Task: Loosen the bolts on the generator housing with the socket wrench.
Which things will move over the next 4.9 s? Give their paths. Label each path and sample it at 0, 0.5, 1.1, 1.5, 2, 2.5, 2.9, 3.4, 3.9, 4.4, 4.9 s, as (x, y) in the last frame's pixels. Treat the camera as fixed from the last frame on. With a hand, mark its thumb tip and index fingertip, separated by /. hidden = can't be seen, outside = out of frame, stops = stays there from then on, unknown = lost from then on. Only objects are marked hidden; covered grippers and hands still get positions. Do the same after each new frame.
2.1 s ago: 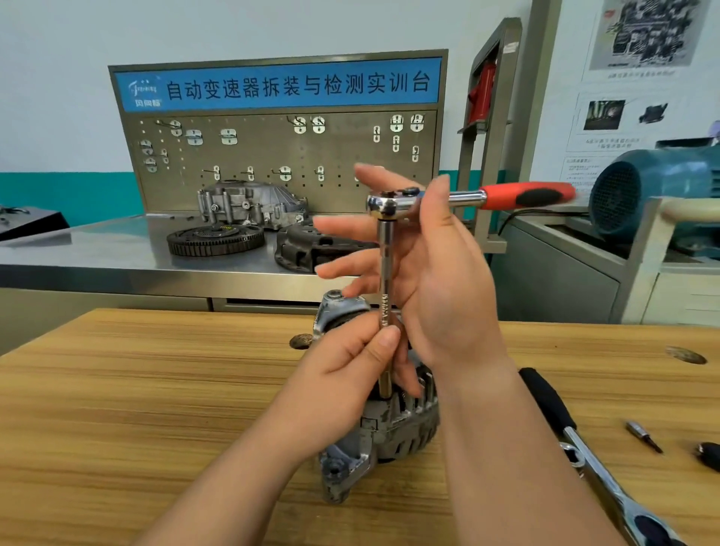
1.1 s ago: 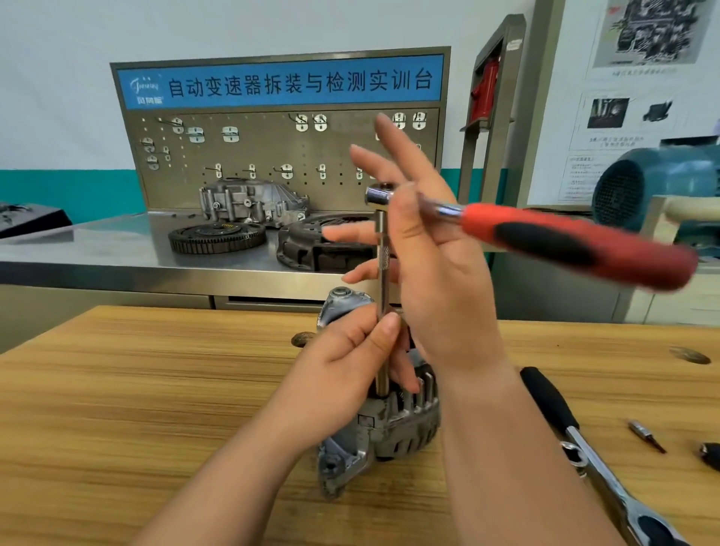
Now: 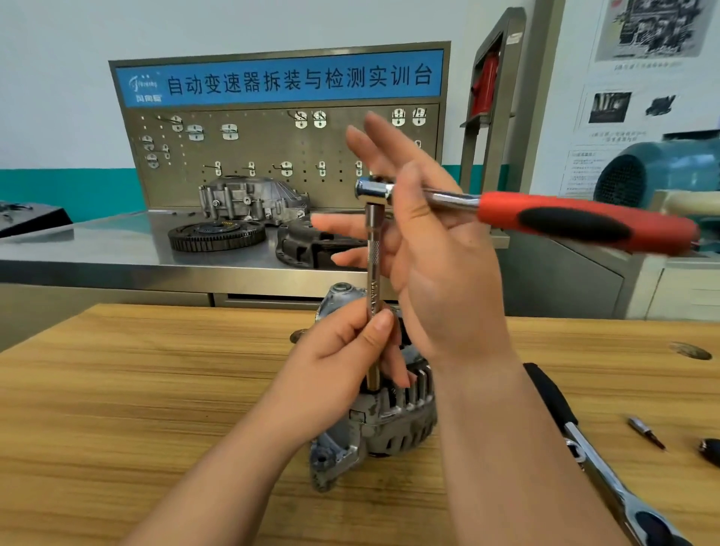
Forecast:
red-handled ratchet wrench with extension socket: (459, 202) (420, 205) (435, 203) (425, 206) (452, 200) (461, 199) (456, 186) (467, 191) (475, 193) (470, 195) (456, 202)
left hand: (392, 307)/(404, 339) (404, 320)/(418, 356) (399, 317)/(415, 341) (397, 312)/(412, 343) (392, 316)/(411, 343) (387, 318)/(406, 337) (390, 314)/(406, 337) (395, 308)/(409, 333) (389, 305)/(411, 335) (392, 312)/(411, 327) (399, 313)/(423, 338)
right hand: (395, 164)/(361, 114) (362, 175)/(354, 110) (383, 171)/(375, 118) (362, 179)/(373, 103) (375, 175)/(378, 109) (379, 167)/(371, 115) (410, 170)/(357, 141) (422, 164)/(355, 143) (418, 166)/(360, 145) (402, 170)/(369, 129) (388, 164)/(375, 112)

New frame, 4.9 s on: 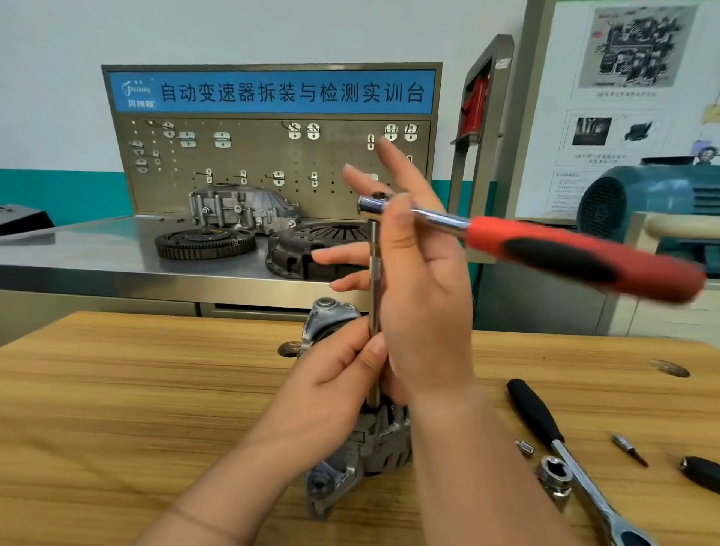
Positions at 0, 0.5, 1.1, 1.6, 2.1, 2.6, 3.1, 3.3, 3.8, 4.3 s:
red-handled ratchet wrench with extension socket: (450, 223) (446, 222) (474, 217) (449, 227) (424, 228) (416, 225) (455, 210) (440, 225) (434, 222) (410, 220)
left hand: (391, 330)/(415, 356) (393, 331)/(411, 364) (386, 324)/(398, 356) (393, 324)/(411, 371) (391, 323)/(403, 375) (389, 330)/(406, 366) (391, 325)/(408, 354) (389, 326)/(406, 362) (389, 327)/(404, 354) (389, 334)/(407, 370)
right hand: (385, 185)/(373, 133) (383, 193)/(368, 144) (416, 184)/(366, 157) (385, 182)/(354, 148) (369, 188)/(350, 155) (353, 201)/(343, 161) (372, 189)/(350, 149) (371, 184)/(360, 143) (382, 184)/(377, 131) (359, 193)/(392, 115)

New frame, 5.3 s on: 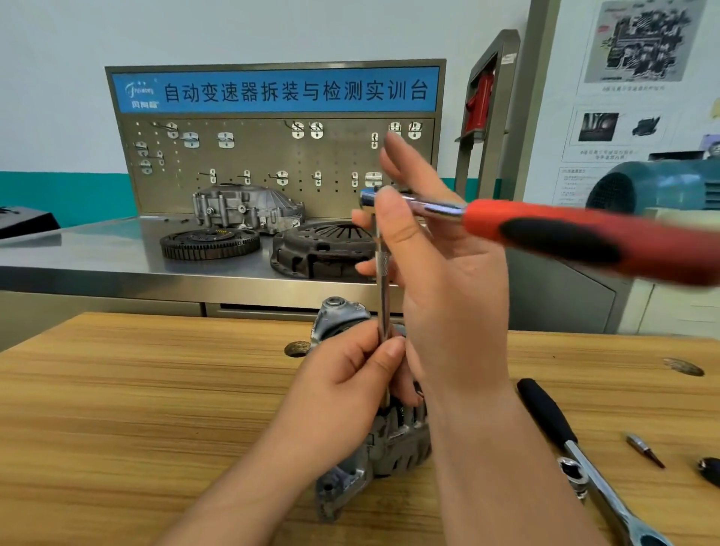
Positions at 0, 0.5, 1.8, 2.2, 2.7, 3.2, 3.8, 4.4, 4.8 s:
red-handled ratchet wrench with extension socket: (448, 212) (463, 204) (486, 206) (409, 214) (432, 215) (425, 216) (448, 210) (476, 207) (434, 214)
left hand: (395, 332)/(421, 358) (399, 334)/(416, 356) (402, 333)/(418, 345) (401, 330)/(415, 370) (404, 327)/(423, 356) (399, 341)/(429, 370) (408, 331)/(429, 360) (408, 321)/(424, 356) (409, 333)/(422, 357)
right hand: (365, 188)/(379, 116) (386, 185)/(383, 131) (431, 176)/(384, 150) (344, 202)/(365, 132) (383, 186)/(377, 128) (377, 191)/(371, 137) (393, 178)/(394, 117) (413, 184)/(387, 134) (384, 189)/(382, 122)

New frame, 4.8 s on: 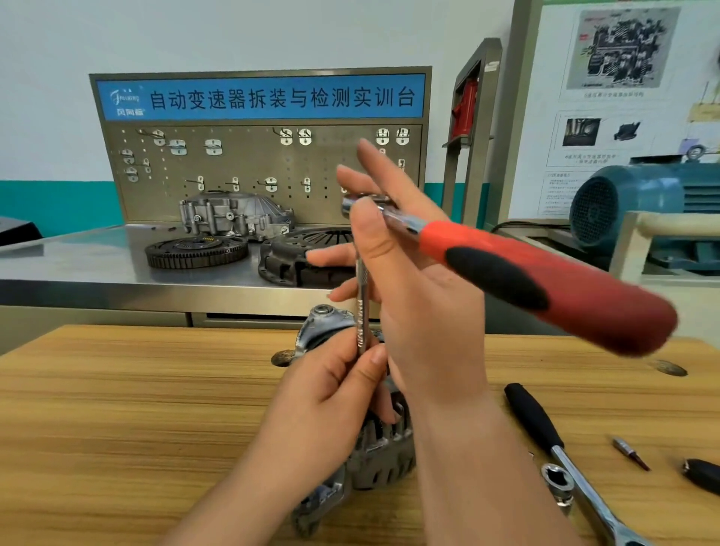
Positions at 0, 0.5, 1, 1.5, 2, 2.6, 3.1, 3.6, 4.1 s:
red-handled ratchet wrench with extension socket: (408, 224) (439, 226) (433, 217) (448, 207) (447, 205) (443, 224) (447, 215) (454, 216) (443, 209)
left hand: (387, 343)/(403, 367) (375, 340)/(397, 367) (380, 329)/(404, 355) (383, 333)/(402, 363) (377, 338)/(397, 365) (374, 330)/(396, 359) (376, 331)/(396, 362) (385, 335)/(407, 361) (380, 348)/(401, 361)
right hand: (353, 200)/(352, 132) (366, 198)/(358, 149) (351, 195)/(350, 128) (371, 190)/(358, 133) (384, 192)/(356, 142) (361, 196)/(361, 122) (363, 195)/(350, 137) (373, 190)/(374, 132) (361, 194)/(352, 143)

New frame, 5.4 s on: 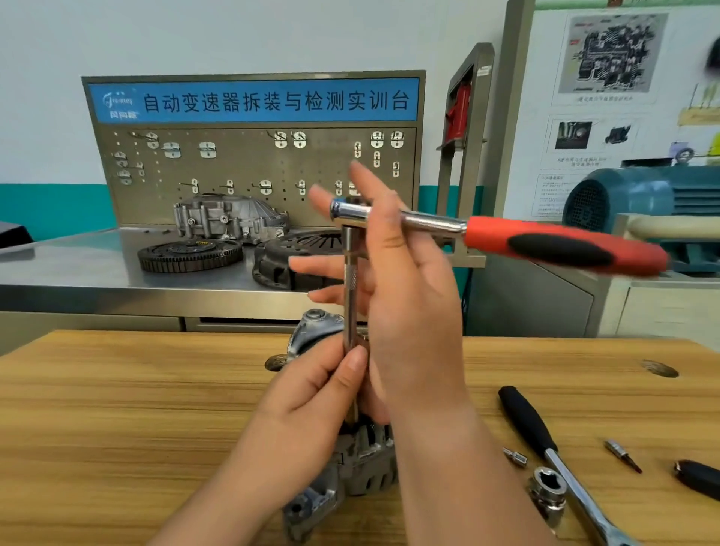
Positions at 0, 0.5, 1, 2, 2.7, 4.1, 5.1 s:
red-handled ratchet wrench with extension socket: (444, 225) (435, 225) (425, 224) (425, 223) (375, 193) (332, 154) (375, 167)
left hand: (371, 347)/(398, 362) (372, 350)/(398, 362) (366, 346)/(388, 364) (367, 343)/(383, 364) (333, 325)/(357, 355) (294, 322)/(315, 362) (292, 332)/(315, 346)
right hand: (370, 202)/(339, 163) (357, 199)/(332, 153) (348, 197)/(332, 155) (335, 208)/(330, 162) (373, 209)/(316, 245) (453, 488)/(452, 491) (418, 412)/(412, 381)

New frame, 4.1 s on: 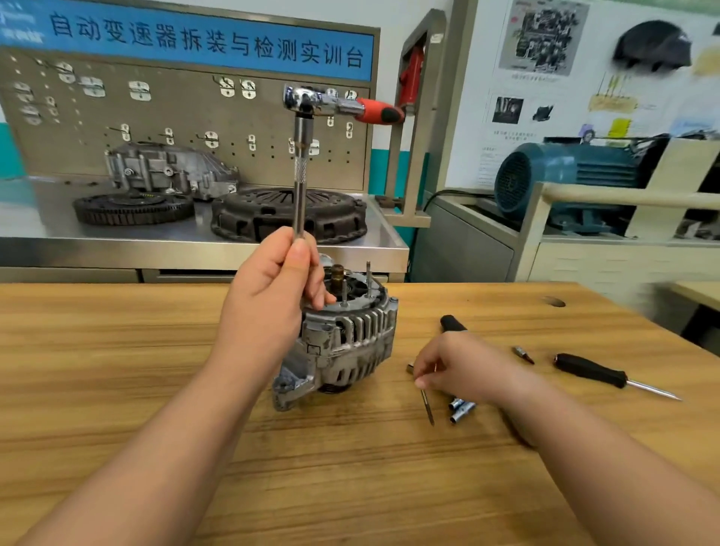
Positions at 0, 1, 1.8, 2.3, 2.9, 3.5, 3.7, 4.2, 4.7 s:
red-handled ratchet wrench with extension socket: (343, 106) (376, 119) (413, 170) (413, 174) (408, 186) (402, 190) (405, 184) (415, 171) (402, 182)
gray metal generator: (335, 335) (334, 334) (349, 332) (346, 327) (346, 327) (351, 324) (349, 323) (345, 326) (340, 330)
long dark bolt: (426, 404) (430, 419) (430, 419) (430, 419) hidden hidden hidden hidden hidden
left hand: (306, 239)/(327, 265) (305, 247)/(329, 251) (345, 275)/(363, 274) (349, 279)/(365, 277) (360, 283)/(381, 265) (334, 264)/(359, 261) (341, 264)/(367, 256) (346, 263)/(355, 285) (330, 264)/(339, 288)
right hand: (410, 378)/(409, 380) (387, 322)/(381, 301) (324, 340)/(354, 299) (351, 304)/(363, 271) (360, 154)/(359, 148) (355, 160)/(346, 145) (356, 158)/(343, 145) (381, 151)/(345, 157) (363, 163)/(344, 148)

